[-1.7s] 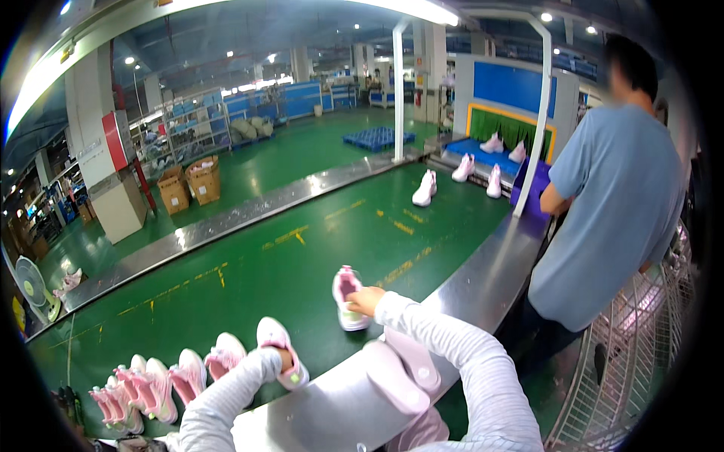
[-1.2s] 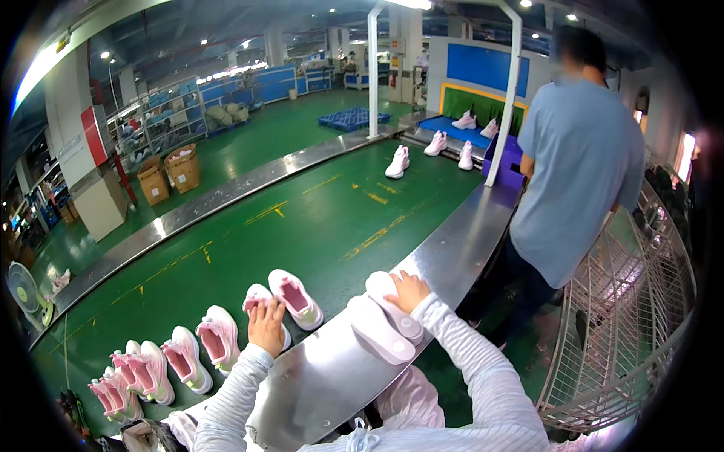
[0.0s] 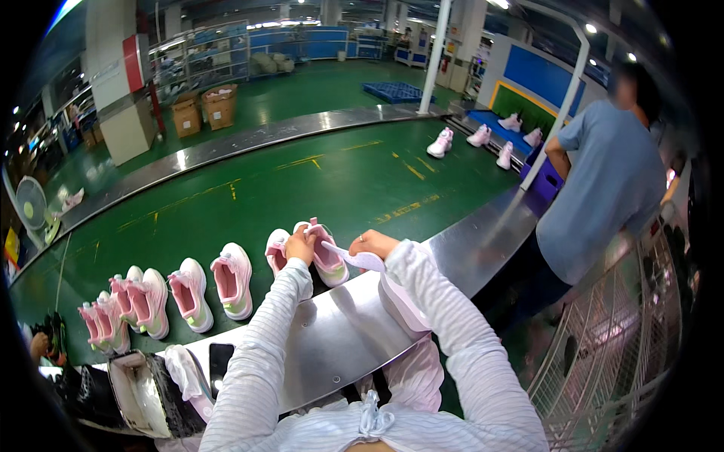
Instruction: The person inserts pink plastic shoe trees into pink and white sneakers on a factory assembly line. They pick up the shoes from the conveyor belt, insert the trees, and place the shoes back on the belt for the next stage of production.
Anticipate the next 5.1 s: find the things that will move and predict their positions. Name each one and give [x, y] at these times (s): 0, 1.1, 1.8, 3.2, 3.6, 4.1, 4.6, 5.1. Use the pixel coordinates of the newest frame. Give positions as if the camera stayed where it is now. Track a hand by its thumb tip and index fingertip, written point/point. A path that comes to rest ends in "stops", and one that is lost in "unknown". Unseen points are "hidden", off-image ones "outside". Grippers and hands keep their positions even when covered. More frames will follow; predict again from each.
pink and white sneaker: [326, 255] [326, 244] [317, 243] [302, 251] [307, 257] stops
left hand: [311, 235]/[304, 226] [325, 228]/[320, 226] [344, 255]/[339, 247] [336, 270]/[333, 268] [344, 363]/[336, 351] [350, 362]/[339, 347] [78, 339]/[82, 336] [73, 336]/[73, 337]
right hand: [351, 258]/[349, 259] [319, 241]/[318, 236] [374, 319]/[370, 316] [378, 316]/[374, 313] [378, 315]/[376, 313] [380, 315]/[378, 312] [385, 315]/[382, 311] [390, 311]/[387, 307]

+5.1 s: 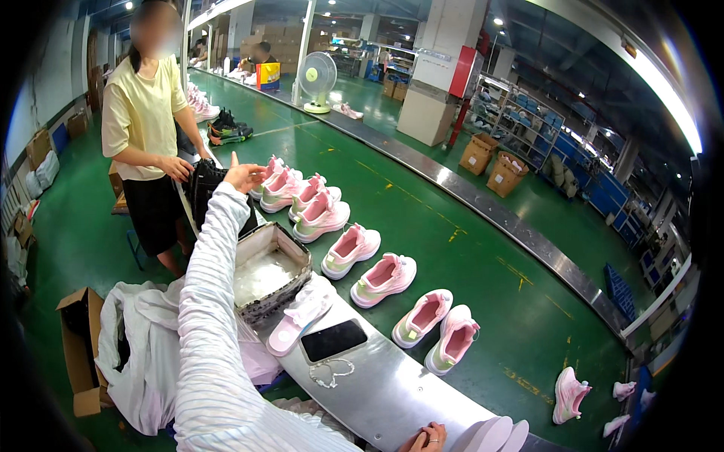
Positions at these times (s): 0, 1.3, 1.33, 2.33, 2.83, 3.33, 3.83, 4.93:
pink and white sneaker: [569, 394] [593, 392] [580, 390] [491, 372] [480, 362] [491, 370] [487, 350] [469, 363]
pink and white sneaker: hidden hidden hidden hidden hidden [588, 410] [588, 410] [561, 404]
pale pink insole: hidden outside outside [491, 450] [502, 442] hidden hidden hidden
left hand: [251, 159]/[250, 160] [449, 402]/[457, 396] [446, 405]/[455, 398] [462, 381]/[468, 372] [488, 350]/[487, 344] [483, 342]/[473, 339] [467, 336]/[472, 335] [452, 351]/[451, 349]
right hand: [425, 435]/[428, 431] [560, 410]/[574, 400] [559, 410]/[575, 400] [457, 447]/[485, 435] [482, 451]/[496, 446] [473, 362]/[479, 362] [452, 343]/[456, 344] [553, 420]/[560, 419]

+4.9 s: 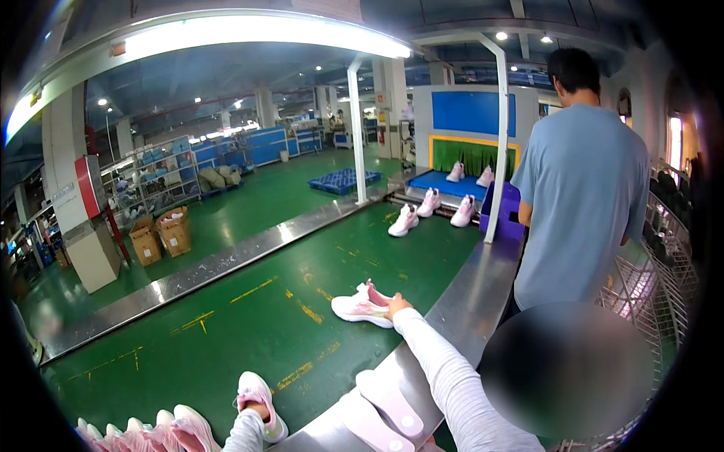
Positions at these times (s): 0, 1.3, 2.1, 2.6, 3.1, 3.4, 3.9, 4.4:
pink and white sneaker: [260, 405] [260, 417] [221, 413] stops
pink and white sneaker: [365, 306] [286, 383] [280, 388] [278, 394] [263, 383] [262, 386] [276, 400] [265, 406]
pale pink insole: [390, 403] [393, 388] [294, 401] [274, 397] hidden hidden hidden hidden
left hand: [261, 400]/[261, 399] [254, 391]/[247, 381] [260, 371]/[255, 376] [257, 376]/[253, 381] [254, 382]/[252, 390] [252, 388]/[248, 394] [265, 390]/[262, 387] [276, 413]/[269, 411]
right hand: [383, 312]/[387, 303] [385, 397]/[394, 369] [293, 399]/[294, 396] [268, 390]/[272, 386] [248, 386]/[255, 381] [246, 385]/[255, 383] [291, 376]/[290, 371] [384, 282]/[385, 281]

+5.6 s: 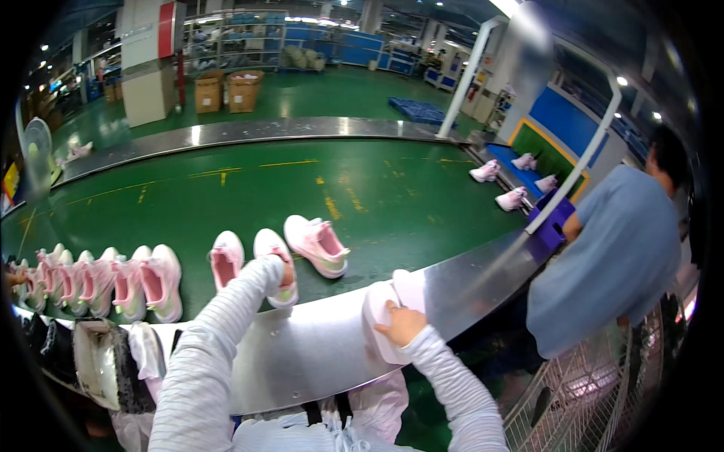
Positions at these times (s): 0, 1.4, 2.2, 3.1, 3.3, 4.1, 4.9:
pink and white sneaker: [316, 245] [321, 266] [322, 267] [311, 260] [309, 261] [295, 254] [304, 263]
pale pink insole: [385, 319] [393, 315] [323, 269] hidden hidden hidden hidden
left hand: [272, 293]/[271, 292] [319, 253]/[313, 231] [321, 247]/[318, 242] [308, 249]/[306, 245] [305, 249]/[304, 247] [297, 247]/[295, 248] [306, 267]/[303, 264]
right hand: [381, 326]/[393, 305] [397, 330]/[409, 313] [334, 275]/[337, 277] [317, 265]/[320, 267] [315, 262]/[319, 265] [284, 254]/[291, 249] [393, 310]/[407, 291]

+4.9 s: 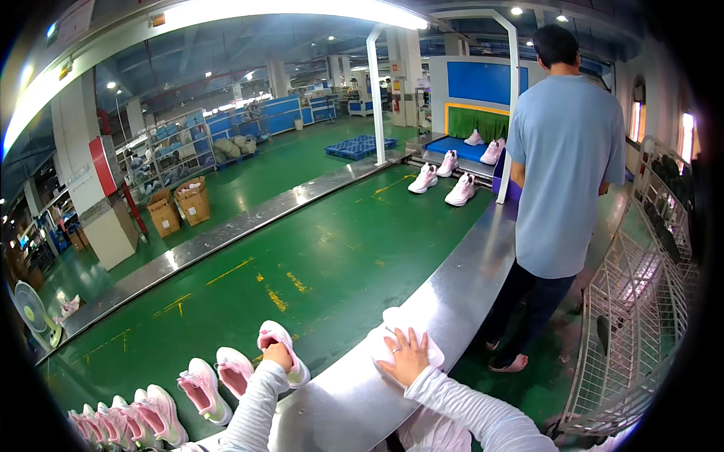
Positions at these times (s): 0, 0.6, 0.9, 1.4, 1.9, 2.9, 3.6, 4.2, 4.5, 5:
pink and white sneaker: [283, 351] [270, 356] [272, 358] [267, 359] [271, 362] [313, 326] [306, 312] [311, 307] [306, 313] [295, 314]
pink and white sneaker: hidden hidden hidden hidden hidden hidden [405, 235] [402, 254] [344, 309] [339, 311]
pale pink insole: [414, 333] [414, 333] [414, 333] [414, 333] [414, 333] [414, 333] [414, 333] [414, 333] [414, 333] [421, 314]
left hand: [287, 354]/[284, 352] [273, 354]/[271, 351] [274, 368]/[274, 365] [266, 375]/[267, 374] [271, 367]/[268, 351] [329, 338]/[318, 333] [346, 345]/[326, 332] [343, 343]/[325, 335] [331, 338]/[315, 330] [348, 324]/[337, 311]

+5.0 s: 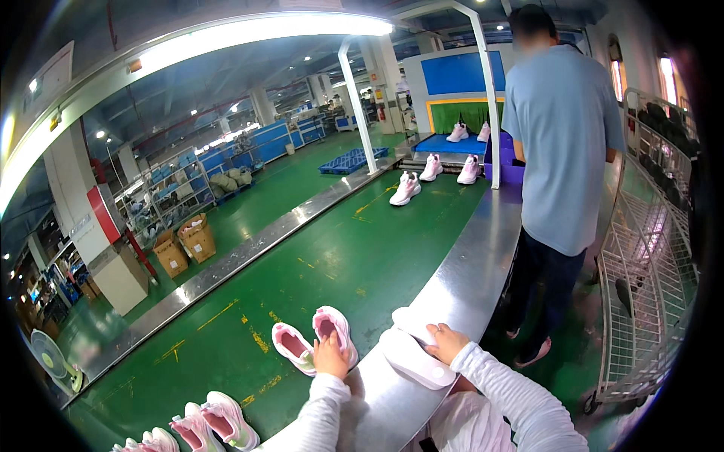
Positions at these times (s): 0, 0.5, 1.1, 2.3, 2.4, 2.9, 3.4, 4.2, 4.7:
pink and white sneaker: [294, 348] [294, 348] [294, 348] [294, 348] [294, 348] [294, 348] [294, 348] [294, 348] [272, 358]
pink and white sneaker: [335, 336] [325, 342] [332, 349] [314, 346] [314, 345] [317, 361] [306, 365] [299, 370] [293, 366]
pale pink insole: [421, 329] [423, 321] [332, 342] hidden hidden hidden hidden hidden hidden
left hand: [346, 348]/[333, 335] [326, 333]/[312, 321] [309, 335]/[302, 322] [304, 346]/[301, 341] [303, 341]/[301, 337] [307, 354]/[306, 354] [315, 365]/[311, 366] [287, 359]/[287, 356] [252, 348]/[268, 348]
right hand: [428, 348]/[430, 326] [434, 333]/[438, 308] [338, 346]/[336, 347] [309, 362]/[311, 355] [311, 362]/[314, 357] [384, 416]/[377, 405] [381, 413]/[377, 403] [383, 408]/[378, 401] [388, 406]/[382, 399]

